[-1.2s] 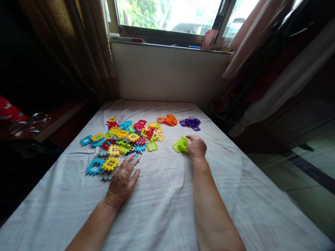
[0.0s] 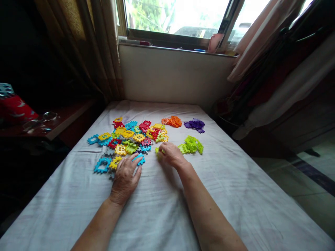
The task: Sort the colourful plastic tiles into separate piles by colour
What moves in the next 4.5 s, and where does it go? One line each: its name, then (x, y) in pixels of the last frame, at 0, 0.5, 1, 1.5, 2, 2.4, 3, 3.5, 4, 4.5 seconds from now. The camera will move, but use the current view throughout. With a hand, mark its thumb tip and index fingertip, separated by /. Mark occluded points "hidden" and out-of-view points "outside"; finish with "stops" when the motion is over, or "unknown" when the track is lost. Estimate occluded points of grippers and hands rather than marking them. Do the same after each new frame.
lime green lattice tile: (158, 150) (197, 141) hidden hidden hidden hidden hidden hidden hidden hidden
lime green lattice tile: (160, 138) (160, 138) (158, 138) (158, 141) (198, 149) hidden hidden hidden hidden hidden
lime green frame tile: hidden hidden hidden hidden hidden hidden (161, 127) (167, 138) (191, 141) hidden
left hand: (139, 166)/(143, 158) (139, 166)/(142, 158) (136, 163)/(139, 157) (137, 163)/(140, 156) (137, 163)/(139, 156) (136, 163)/(139, 156) (133, 162)/(136, 155) (133, 161)/(136, 155) (121, 157)/(123, 151) (111, 154)/(112, 149)
right hand: (160, 151)/(160, 152) (197, 138)/(195, 138) (156, 142)/(159, 138) (159, 144)/(159, 142) (197, 151)/(199, 149) (183, 147)/(181, 143) (159, 129)/(161, 127) (167, 140)/(171, 134) (187, 145)/(189, 139) (133, 147)/(133, 139)

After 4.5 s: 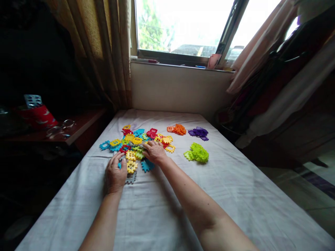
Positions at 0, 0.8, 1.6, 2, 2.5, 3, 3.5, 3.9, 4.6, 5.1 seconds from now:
lime green square tile: (139, 155) (139, 155) (139, 155) (142, 155) (172, 151) (187, 155) (188, 158) stops
lime green plastic tile: (138, 149) (143, 149) (185, 152) hidden hidden hidden hidden hidden hidden hidden
right hand: (143, 152)/(142, 145) (145, 152)/(144, 151) (184, 148)/(180, 148) (143, 159)/(145, 154) (173, 155)/(173, 148) (183, 157)/(183, 152) (146, 146)/(146, 140) (150, 146)/(152, 144) (147, 148)/(147, 149) (149, 149)/(148, 144)

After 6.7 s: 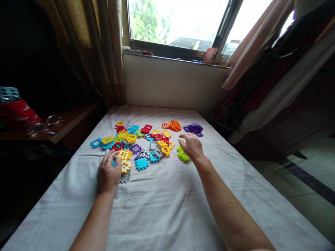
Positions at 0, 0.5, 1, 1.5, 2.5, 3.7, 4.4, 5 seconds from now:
pile of lime green tiles: (184, 153) (184, 153) (184, 153) (184, 153) (184, 153) (188, 152) (210, 146) (217, 147)
lime green window tile: (139, 133) (138, 134) (148, 133) (199, 144) hidden hidden hidden hidden
left hand: (118, 157)/(119, 152) (117, 157)/(119, 153) (118, 157)/(119, 152) (117, 156)/(119, 152) (110, 158)/(112, 152) (114, 155)/(115, 151) stops
right hand: (179, 140)/(178, 138) (141, 135)/(140, 134) (152, 133)/(151, 132) (198, 142)/(197, 137) (121, 144)/(122, 142) (181, 151)/(182, 143) (193, 142)/(193, 142) (193, 145)/(192, 145)

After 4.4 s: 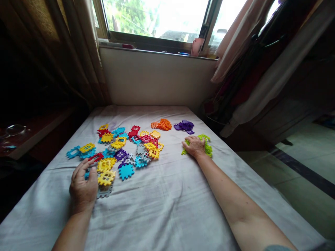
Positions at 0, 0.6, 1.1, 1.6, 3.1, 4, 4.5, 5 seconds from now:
left hand: (93, 166)/(94, 161) (93, 166)/(94, 161) (93, 167)/(95, 161) (88, 175)/(91, 168) (87, 185)/(91, 176) stops
right hand: (184, 142)/(184, 141) (183, 144)/(183, 144) (185, 155)/(184, 149) (181, 161)/(178, 159) stops

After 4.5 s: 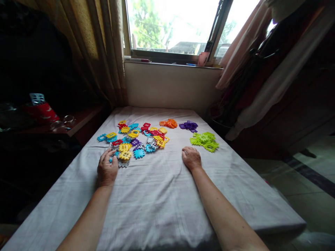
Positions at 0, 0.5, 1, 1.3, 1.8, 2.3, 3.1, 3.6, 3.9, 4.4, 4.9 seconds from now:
left hand: (114, 156)/(115, 151) (114, 156)/(116, 151) (115, 156)/(115, 151) (115, 156)/(116, 151) (114, 155)/(116, 151) (115, 155)/(116, 150) (114, 154)/(115, 150) (112, 155)/(111, 150) stops

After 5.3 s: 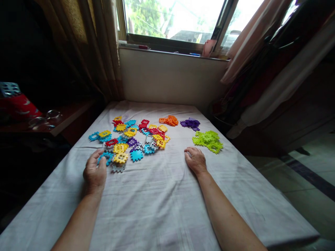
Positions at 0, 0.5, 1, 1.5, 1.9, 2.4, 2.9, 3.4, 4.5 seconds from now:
yellow window tile: (160, 142) (160, 142) (160, 142) (160, 142) (154, 139) (146, 157) (142, 166) (142, 167) (131, 161)
yellow window tile: hidden hidden hidden (158, 138) (152, 138) (131, 151) stops
blue window tile: (149, 149) (149, 149) (149, 149) (149, 149) (149, 149) (150, 151) (146, 156) (149, 153) (147, 151)
left hand: (103, 157)/(102, 152) (103, 157)/(103, 152) (103, 156)/(103, 151) (104, 157)/(103, 151) (104, 158)/(103, 152) (104, 158)/(105, 153) (117, 158)/(120, 152) (140, 173)/(143, 163) (122, 159)/(125, 154)
right hand: (187, 153)/(184, 152) (187, 153)/(184, 152) (187, 153)/(184, 152) (185, 152)/(182, 150) (148, 145)/(152, 139) (150, 148)/(148, 147) (141, 161)/(140, 160) (152, 162)/(147, 158) (160, 135)/(164, 130)

